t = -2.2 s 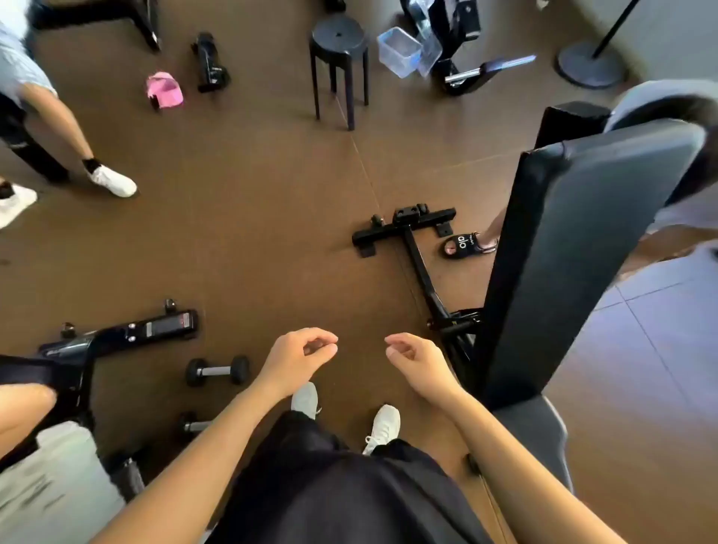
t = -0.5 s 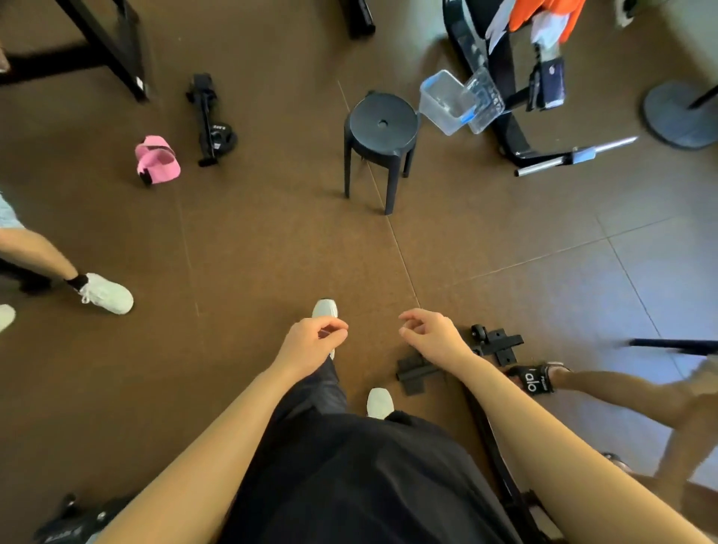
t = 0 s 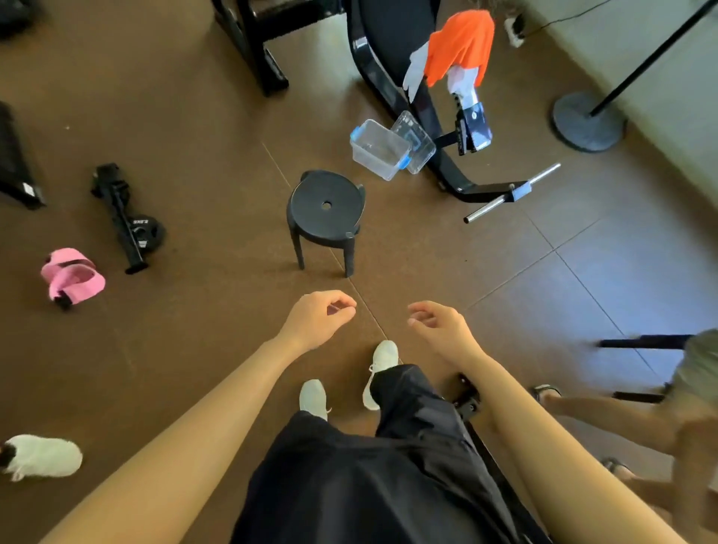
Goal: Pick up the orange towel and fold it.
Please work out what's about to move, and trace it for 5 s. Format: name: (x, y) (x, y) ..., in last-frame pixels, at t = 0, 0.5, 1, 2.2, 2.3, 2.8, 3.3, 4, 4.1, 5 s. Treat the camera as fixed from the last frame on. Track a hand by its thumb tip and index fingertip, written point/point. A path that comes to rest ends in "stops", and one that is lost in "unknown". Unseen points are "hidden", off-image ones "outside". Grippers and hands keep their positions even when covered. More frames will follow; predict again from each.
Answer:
orange towel: (461, 43) (461, 43) (461, 43) (456, 47) (457, 44) outside outside outside outside (356, 82)
left hand: (352, 308)/(354, 304) (444, 174)/(445, 179) (462, 91)/(463, 95) (444, 26)/(436, 37) (441, 26)/(439, 31) outside outside outside outside (356, 32)/(355, 32)
right hand: (412, 320)/(408, 311) (496, 191)/(491, 190) (507, 98)/(503, 101) (473, 20)/(474, 19) (473, 18)/(474, 19) outside outside outside outside (387, 87)/(385, 84)

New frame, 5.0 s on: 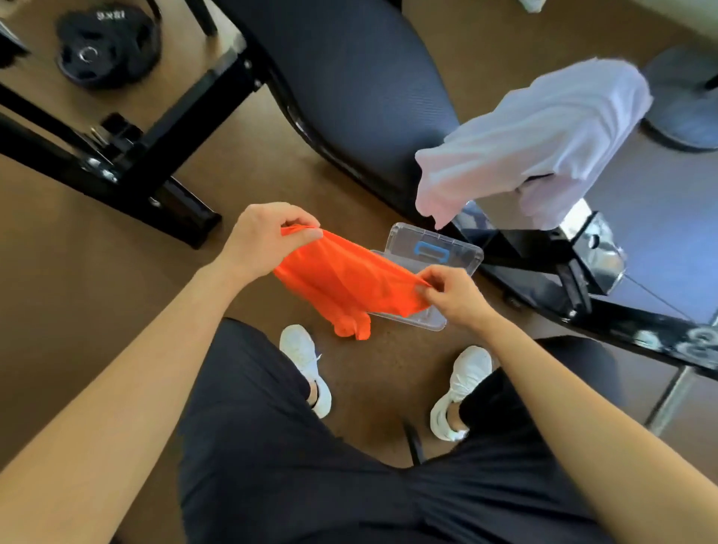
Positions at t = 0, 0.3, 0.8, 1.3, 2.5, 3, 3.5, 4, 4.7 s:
orange towel: (346, 280) (368, 332) (322, 409) (343, 419) (458, 342) (425, 382) (434, 408) (403, 475) (426, 449)
left hand: (319, 233)/(316, 227) (327, 273)/(322, 273) (328, 264)/(322, 271) (341, 286)/(341, 281) (332, 294)/(333, 303) (352, 300)/(359, 284) (381, 282)/(384, 254) (401, 319)/(431, 305) (408, 377)/(412, 318)
right hand: (422, 292)/(414, 288) (474, 318)/(455, 307) (463, 345)/(461, 329) (391, 341)/(389, 335) (620, 190)/(622, 200) (497, 283)/(502, 274) (466, 274)/(472, 272) (413, 351)/(427, 313) (475, 344)/(463, 346)

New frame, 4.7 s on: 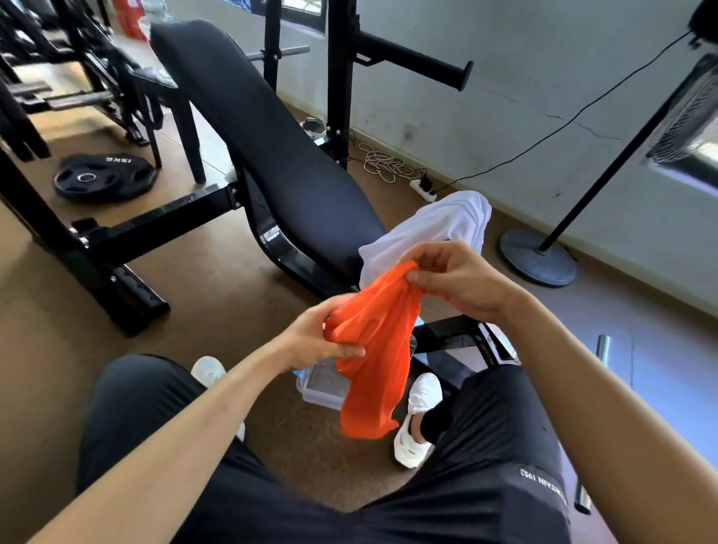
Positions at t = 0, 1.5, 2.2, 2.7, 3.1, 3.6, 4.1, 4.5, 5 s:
orange towel: (379, 342) (357, 280) (346, 313) (362, 232) (374, 219) (354, 228) (404, 238) (435, 227) (393, 278)
left hand: (360, 353)/(362, 308) (321, 188)/(317, 193) (293, 212)/(291, 218) (329, 119)/(326, 122) (372, 119)/(369, 119) (369, 110)/(379, 112) (389, 255)/(390, 246) (396, 233)/(385, 255) (370, 282)/(359, 285)
right hand: (407, 280)/(399, 273) (415, 216)/(421, 213) (400, 260)/(378, 249) (425, 201)/(388, 170) (403, 175)/(401, 130) (394, 158)/(390, 139) (439, 144)/(440, 122) (498, 164)/(509, 152) (487, 214)/(500, 205)

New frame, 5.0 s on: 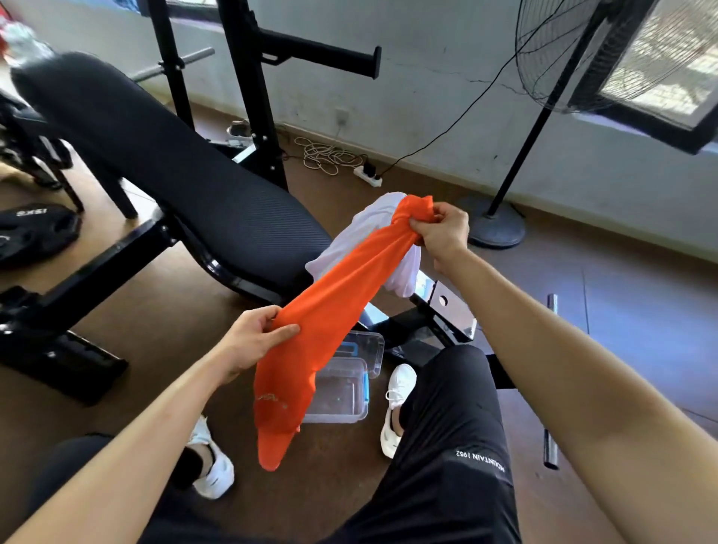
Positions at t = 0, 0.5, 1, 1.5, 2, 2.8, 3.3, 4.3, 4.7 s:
orange towel: (328, 314) (327, 329) (327, 348) (338, 349) (328, 340) (355, 309) (359, 332) (310, 374) (310, 377)
left hand: (303, 328)/(295, 328) (317, 309)/(321, 286) (318, 311)/(318, 291) (314, 342)/(319, 303) (326, 308)/(324, 300) (332, 354)/(329, 346) (309, 357)/(306, 356) (298, 354)/(308, 361) (305, 380)/(304, 358)
right hand: (408, 227)/(418, 216) (380, 310)/(388, 299) (343, 341)/(361, 302) (344, 322)/(337, 288) (338, 310)/(338, 289) (364, 249)/(364, 243) (419, 266)/(422, 267) (313, 401)/(310, 379) (330, 398)/(326, 373)

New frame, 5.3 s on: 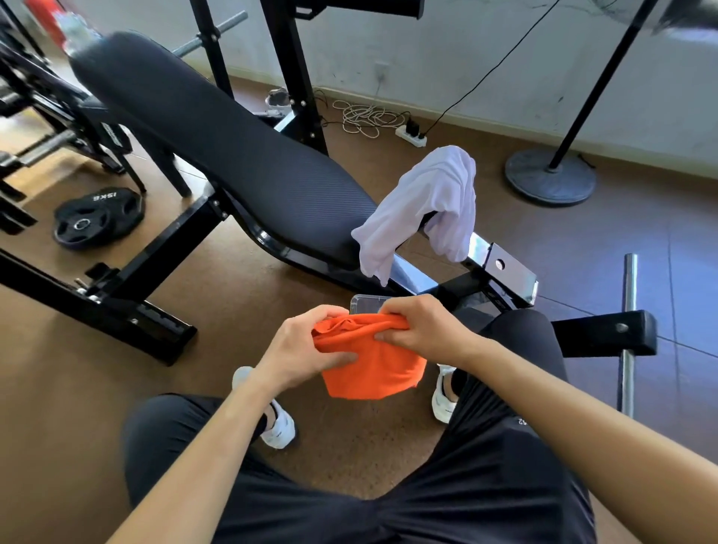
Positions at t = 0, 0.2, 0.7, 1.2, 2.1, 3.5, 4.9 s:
orange towel: (370, 359) (377, 354) (368, 345) (372, 354) (381, 368) (370, 368) (360, 354)
left hand: (355, 359)/(350, 318) (360, 337)/(353, 323) (360, 313)/(355, 303) (364, 313)/(355, 293) (379, 364)/(383, 301) (339, 358)/(356, 340) (366, 359)/(360, 340)
right hand: (376, 335)/(383, 331) (384, 332)/(379, 313) (406, 359)/(378, 317) (398, 355)/(380, 319) (390, 336)/(394, 337) (404, 330)/(385, 341) (364, 354)/(360, 338)

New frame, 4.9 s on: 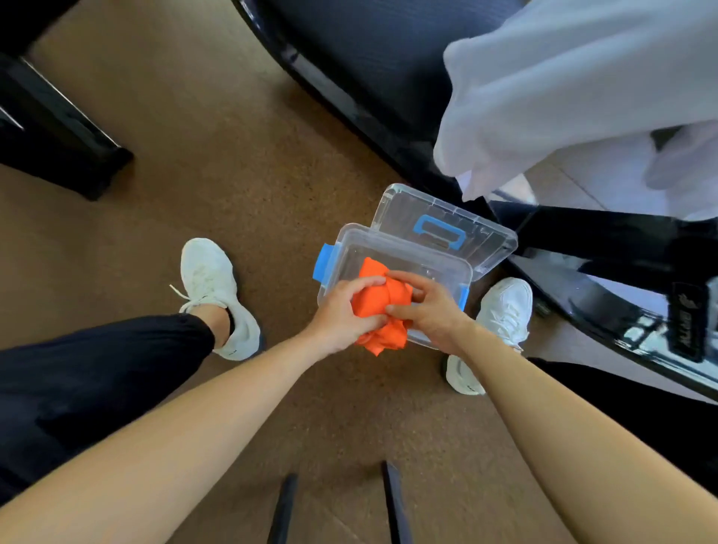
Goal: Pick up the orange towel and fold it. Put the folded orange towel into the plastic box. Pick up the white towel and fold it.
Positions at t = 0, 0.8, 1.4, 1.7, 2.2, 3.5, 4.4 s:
orange towel: (379, 305) (353, 272) (359, 278) stops
white towel: (583, 95) (583, 95) (583, 95) (583, 95) outside (398, 259) (353, 235)
left hand: (387, 321)/(384, 280) (327, 299)/(323, 262) (347, 287)/(350, 257) (421, 256)/(425, 230) outside unknown
right hand: (386, 311)/(387, 277) (364, 278)/(366, 250) (402, 281)/(399, 267) (590, 171)/(606, 150) outside unknown

